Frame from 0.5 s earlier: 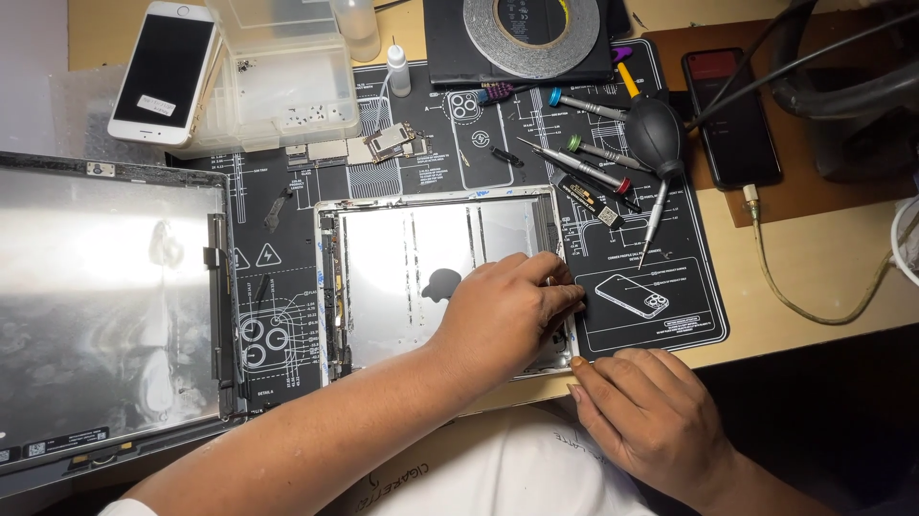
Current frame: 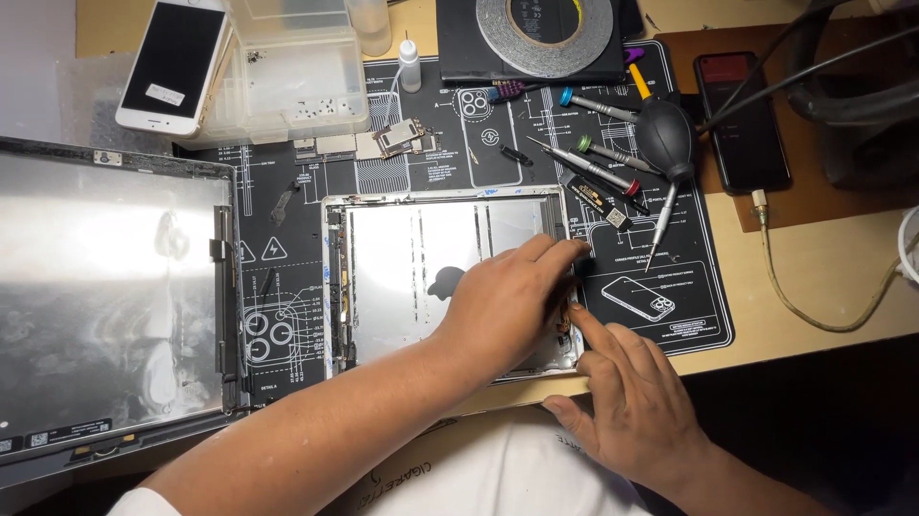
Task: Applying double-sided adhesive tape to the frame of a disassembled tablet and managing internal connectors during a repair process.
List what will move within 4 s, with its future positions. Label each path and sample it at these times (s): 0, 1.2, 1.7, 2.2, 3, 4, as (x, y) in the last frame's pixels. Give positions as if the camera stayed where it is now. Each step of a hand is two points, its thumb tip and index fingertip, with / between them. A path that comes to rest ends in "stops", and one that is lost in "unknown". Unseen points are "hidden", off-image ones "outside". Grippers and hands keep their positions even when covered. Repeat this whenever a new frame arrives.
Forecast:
roll of grey double-sided tape: (544, 22) (544, 22) (549, 13) outside (459, 300) (425, 328)
left hand: (553, 297)/(582, 249) (550, 252)/(572, 223) (530, 91)/(569, 14) (559, 77)/(594, 34) (508, 381)/(475, 292) (485, 389)/(504, 327)
right hand: (548, 406)/(585, 373) (630, 419)/(634, 362) (635, 385)/(637, 342) (662, 345)/(672, 321) (527, 346)/(526, 295) (630, 304)/(668, 287)

